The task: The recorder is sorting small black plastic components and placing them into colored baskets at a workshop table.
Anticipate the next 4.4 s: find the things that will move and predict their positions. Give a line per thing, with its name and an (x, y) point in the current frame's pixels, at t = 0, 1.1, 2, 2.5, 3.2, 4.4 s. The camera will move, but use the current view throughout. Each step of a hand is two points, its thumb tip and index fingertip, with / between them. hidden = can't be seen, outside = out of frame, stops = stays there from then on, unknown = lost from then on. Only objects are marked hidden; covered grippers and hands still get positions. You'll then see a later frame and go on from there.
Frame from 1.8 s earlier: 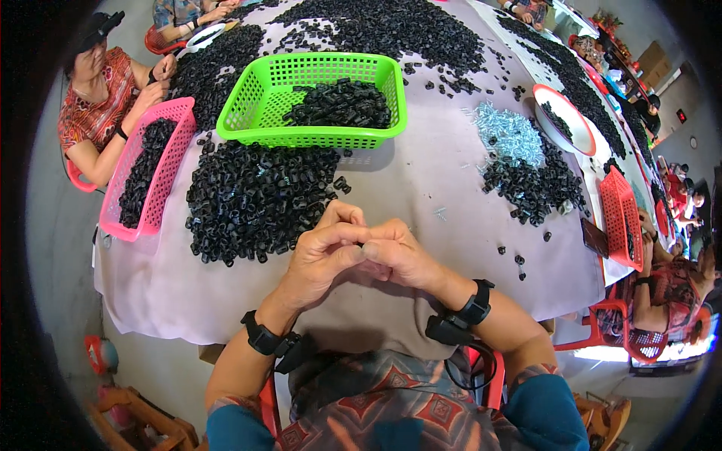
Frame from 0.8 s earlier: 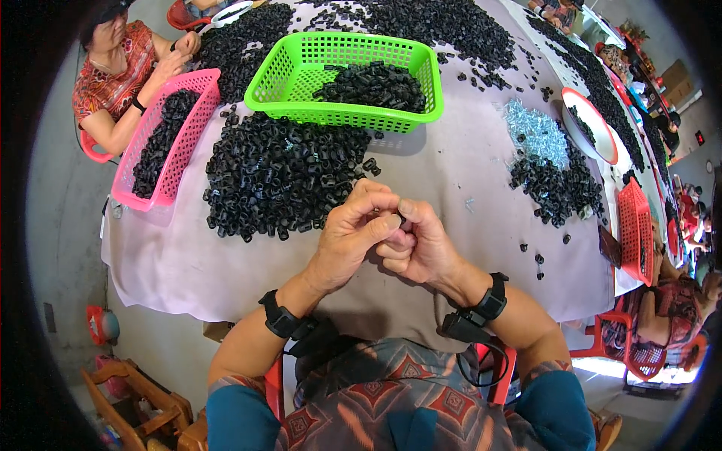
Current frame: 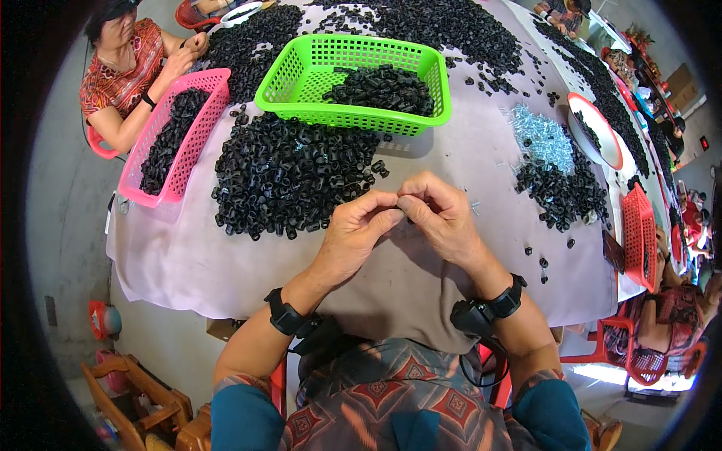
black plastic buckle: (400, 207) (400, 206) (390, 200) (397, 202) (403, 223) hidden
left hand: (398, 214)/(405, 205) (393, 213)/(400, 205) (387, 206)/(391, 199) (393, 206)/(400, 198) (407, 235)/(416, 218) (339, 176)/(348, 167)
right hand: (405, 198)/(405, 200) (411, 209)/(410, 207) (402, 200)/(403, 205) (409, 195)/(409, 201) (406, 218)/(388, 231) (389, 169)/(391, 162)

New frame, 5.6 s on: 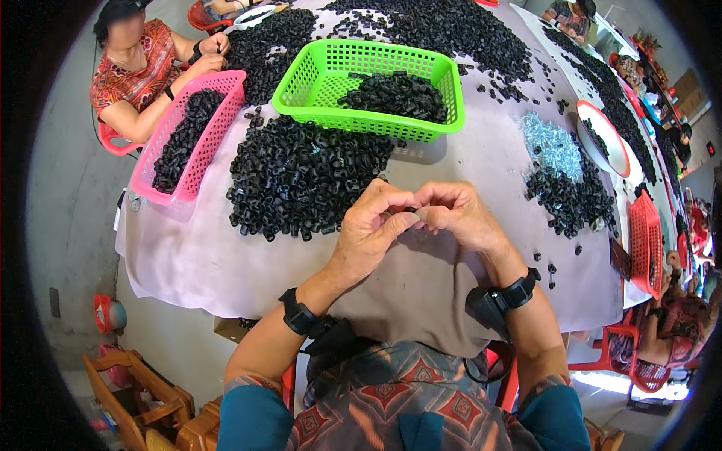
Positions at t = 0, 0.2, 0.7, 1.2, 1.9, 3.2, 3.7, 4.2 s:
black plastic buckle: (412, 210) (408, 207) (406, 206) (409, 209) (419, 207) (411, 210) (394, 205) (374, 185)
left hand: (412, 219)/(418, 200) (407, 213)/(412, 203) (397, 204)/(406, 203) (405, 211)/(412, 202) (414, 209)/(420, 199) (406, 213)/(410, 206) (392, 207)/(400, 200) (369, 190)/(373, 179)
right hand: (419, 211)/(412, 210) (420, 202)/(415, 207) (465, 216)/(460, 213) (457, 215)/(450, 207) (438, 193)/(434, 190) (428, 212)/(419, 201) (411, 220)/(399, 199) (470, 176)/(469, 177)

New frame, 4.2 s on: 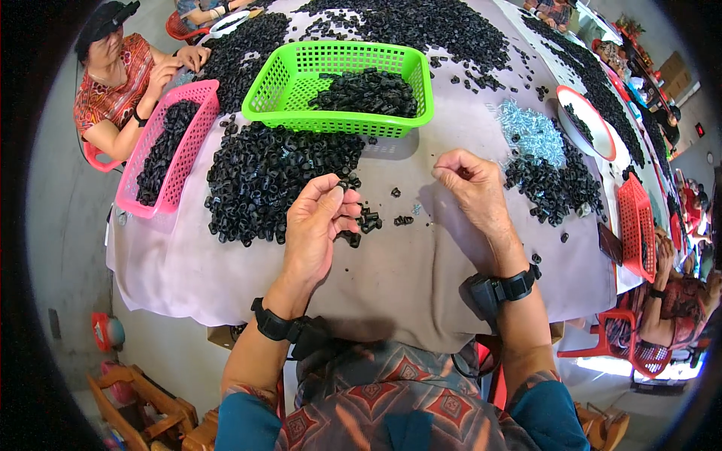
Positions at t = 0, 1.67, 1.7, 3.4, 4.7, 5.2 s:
black plastic buckle: (342, 186) (376, 207) (376, 207) (381, 215) (391, 232) (407, 213)
left hand: (337, 192)/(341, 180) (371, 212)/(377, 201) (371, 213)/(378, 201) (378, 221)/(383, 212) (394, 240)/(401, 230) (363, 208)/(369, 190)
right hand: (440, 170)/(439, 171) (391, 203)/(387, 200) (391, 204)/(386, 202) (393, 212)/(391, 215) (394, 231)/(362, 229) (408, 205)/(425, 227)

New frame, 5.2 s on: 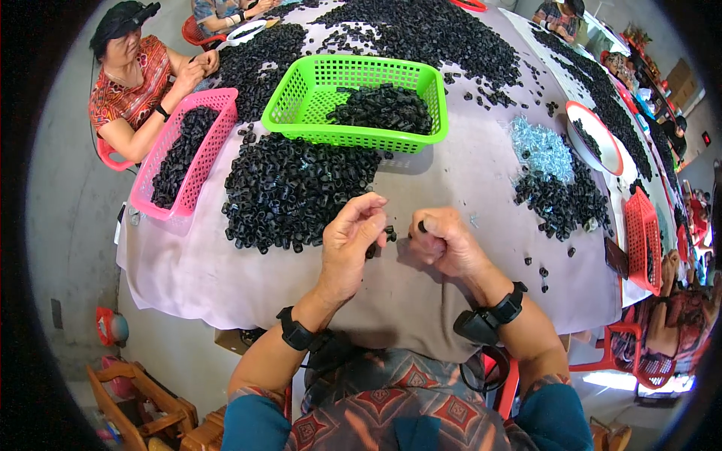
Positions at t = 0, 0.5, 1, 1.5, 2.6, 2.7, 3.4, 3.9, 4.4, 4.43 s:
black plastic buckle: hidden hidden hidden hidden (404, 216) (403, 215) (384, 211) (392, 219) stops
left hand: (381, 220)/(386, 203) (352, 204)/(363, 211) (352, 200)/(361, 202) (356, 200)/(364, 201) (389, 223)/(393, 208) (393, 225)/(394, 206) (382, 215)/(386, 203) (384, 219)/(394, 213) stops
right hand: (425, 218)/(440, 240) (442, 110)/(450, 143) (425, 218)/(427, 215) (426, 242)/(416, 235) (413, 222)/(408, 213) (410, 221)/(405, 212) (436, 214)/(433, 211) (448, 217)/(443, 217) (439, 217)/(437, 213) (439, 216)/(437, 212)

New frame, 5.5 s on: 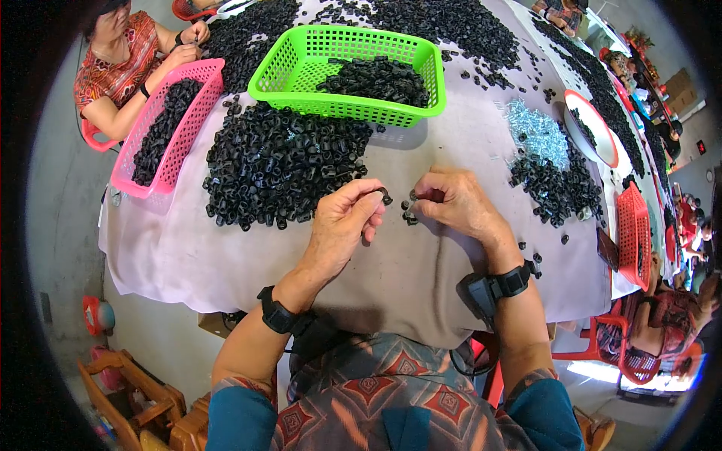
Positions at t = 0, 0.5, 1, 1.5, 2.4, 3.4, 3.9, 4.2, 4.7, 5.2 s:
black plastic buckle: hidden (385, 196) (371, 185) (385, 193) (378, 191) (366, 175) (381, 188) (389, 195) stops
right hand: (428, 200)/(426, 196) (438, 181)/(441, 183) (423, 199)/(420, 192) (415, 188)/(410, 181) (393, 205)/(387, 185) (407, 203)/(402, 196) (410, 190)/(404, 184) (410, 189)/(401, 187) (405, 195)/(398, 189) (406, 198)/(405, 195)

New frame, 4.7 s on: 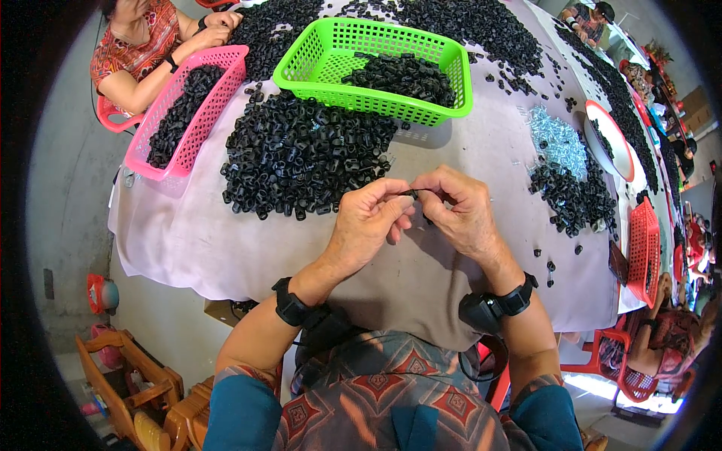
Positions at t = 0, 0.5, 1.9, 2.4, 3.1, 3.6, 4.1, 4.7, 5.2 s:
black plastic buckle: (411, 194) (412, 196) (422, 221) (421, 216) hidden hidden hidden hidden hidden
left hand: (407, 200)/(412, 191) (407, 202)/(414, 193) (421, 229)/(429, 219) (415, 213)/(426, 194) (386, 182)/(397, 183) (389, 186)/(396, 186) (384, 179)/(392, 177) (360, 166)/(367, 159) (355, 165)/(362, 158)
right hand: (427, 193)/(421, 188) (428, 197)/(428, 194) (426, 221)/(405, 223) (424, 205)/(418, 220) (506, 115)/(510, 135) (533, 164)/(530, 158) (513, 167)/(512, 163) (491, 206)/(485, 199) (490, 206)/(490, 201)

